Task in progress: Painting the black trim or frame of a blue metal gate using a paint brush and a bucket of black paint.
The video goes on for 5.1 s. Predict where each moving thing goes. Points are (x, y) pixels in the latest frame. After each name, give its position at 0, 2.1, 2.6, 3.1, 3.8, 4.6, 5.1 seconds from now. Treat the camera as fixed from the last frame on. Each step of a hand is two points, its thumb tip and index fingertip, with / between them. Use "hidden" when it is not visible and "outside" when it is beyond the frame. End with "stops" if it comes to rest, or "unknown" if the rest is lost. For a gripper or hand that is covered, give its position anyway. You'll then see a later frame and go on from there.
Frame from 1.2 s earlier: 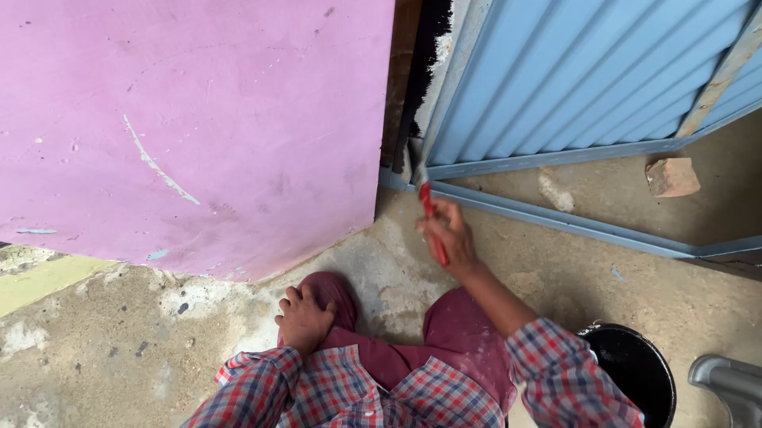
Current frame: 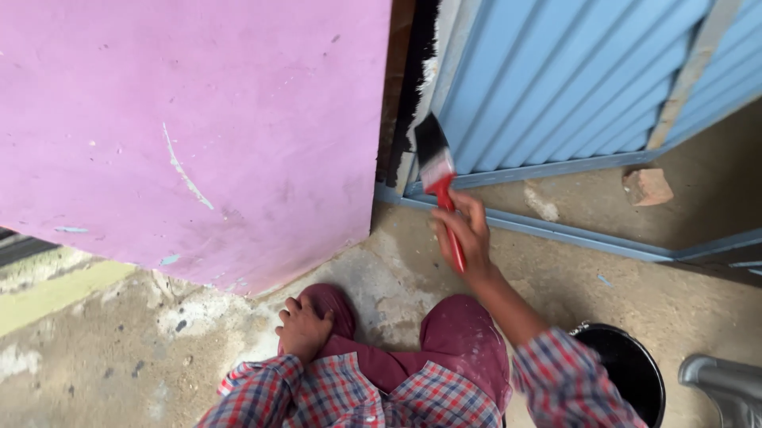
red-handled paint brush: (439, 184) (561, 361) (547, 380) outside (442, 266) (371, 218) (369, 220)
right hand: (435, 225)/(436, 215) (566, 382)/(569, 372) (578, 407)/(567, 381) outside (430, 286)/(453, 276) (372, 233)/(373, 225) (372, 236)/(373, 228)

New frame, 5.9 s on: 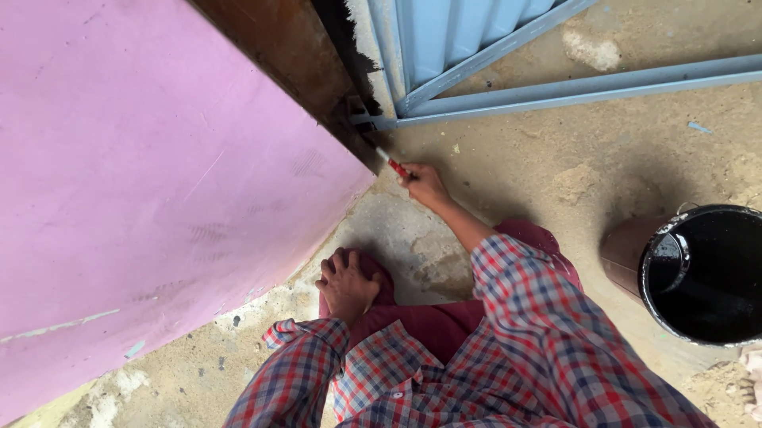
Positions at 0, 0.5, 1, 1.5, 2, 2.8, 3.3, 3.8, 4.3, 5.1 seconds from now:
right hand: (399, 180)/(399, 168) (402, 178)/(401, 168) (404, 184)/(404, 171) (394, 179)/(393, 166) (398, 179)/(400, 165) (391, 178)/(400, 166) (390, 181)/(399, 171) (397, 186)/(406, 179) (397, 190)/(407, 182) (389, 183)/(396, 178)

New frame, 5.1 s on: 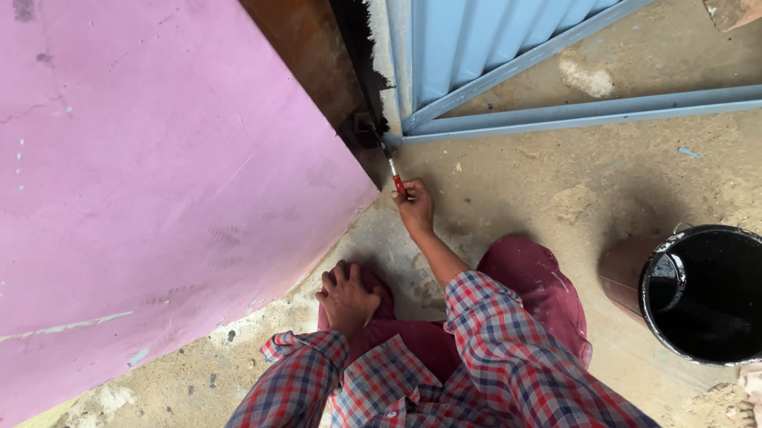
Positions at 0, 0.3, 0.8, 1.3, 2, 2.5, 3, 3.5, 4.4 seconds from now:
red-handled paint brush: (395, 175) (393, 185) (400, 177) (396, 181) (396, 188) (403, 169) (399, 182) (546, 250) (677, 242)
left hand: (379, 291)/(353, 266) (379, 290)/(354, 265) (380, 291)/(355, 266) (379, 289)/(355, 265) (379, 291)/(355, 265) (379, 291)/(354, 265) (381, 292)/(355, 266) (372, 292)/(349, 267) (358, 290)/(339, 265)
right hand: (394, 192)/(401, 188) (395, 201)/(401, 195) (398, 201)/(405, 197) (394, 201)/(402, 198) (393, 204)/(402, 200) (399, 195)/(408, 188) (400, 200)/(407, 195) (547, 273)/(560, 265) (669, 259)/(669, 253)

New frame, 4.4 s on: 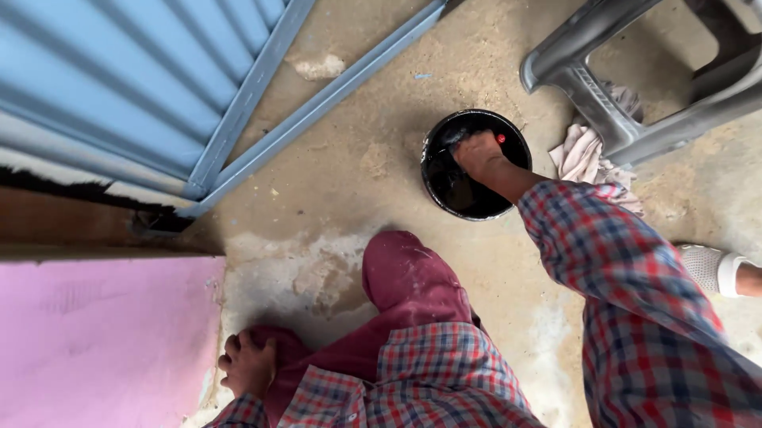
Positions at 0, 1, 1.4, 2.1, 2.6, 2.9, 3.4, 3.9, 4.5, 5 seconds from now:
red-handled paint brush: (467, 143) (353, 231) (246, 257) (228, 244) (229, 236) (216, 240) (228, 247) (233, 237) (231, 243) (227, 237)
left hand: (274, 340)/(245, 331) (280, 358)/(250, 349) stops
right hand: (470, 157)/(469, 153) (364, 255)/(363, 239) (252, 282)/(251, 256) (230, 272)/(239, 246) (231, 263)/(234, 239) (222, 267)/(226, 241) (230, 272)/(233, 246) (235, 264)/(238, 241) (232, 266)/(236, 243) (227, 265)/(230, 241)

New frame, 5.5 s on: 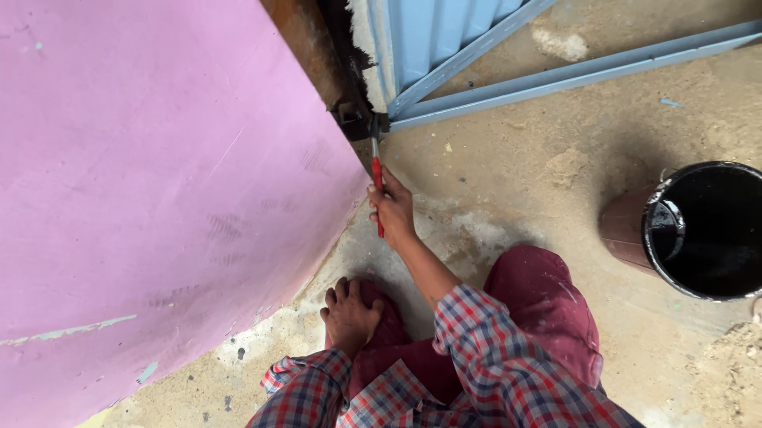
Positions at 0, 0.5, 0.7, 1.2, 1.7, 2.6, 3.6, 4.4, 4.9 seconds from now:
red-handled paint brush: (376, 162) (407, 175) (408, 157) (385, 163) (405, 154) (394, 159) (389, 160) (396, 162) (391, 168)
right hand: (372, 193)/(383, 169) (418, 195)/(418, 176) (412, 182)/(410, 164) (390, 185)/(393, 164) (402, 183)/(403, 165) (400, 189)/(398, 171) (392, 177)/(390, 165) (399, 182)/(395, 171) (395, 190)/(395, 171)

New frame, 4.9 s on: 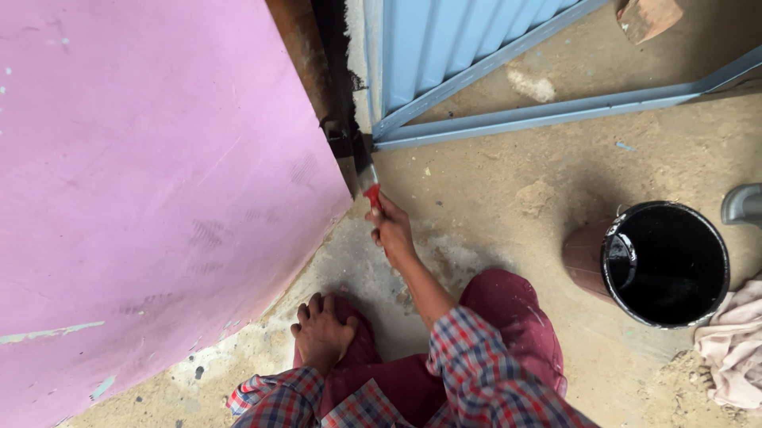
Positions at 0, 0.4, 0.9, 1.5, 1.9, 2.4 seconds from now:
red-handled paint brush: (370, 188) (384, 200) (520, 240) (606, 269) (617, 293) (761, 325)
bucket of black paint: (660, 264) (660, 264) (660, 264) (660, 264) (658, 271) (727, 299)
left hand: (353, 320)/(329, 295) (356, 322)/(331, 297) (336, 313)/(313, 292) (513, 241)/(525, 245) (534, 249)/(549, 254) (598, 252)/(612, 264)
right hand: (373, 210)/(374, 191) (384, 219)/(383, 205) (531, 275)/(534, 259) (645, 275)/(639, 268) (646, 296)/(637, 290) outside

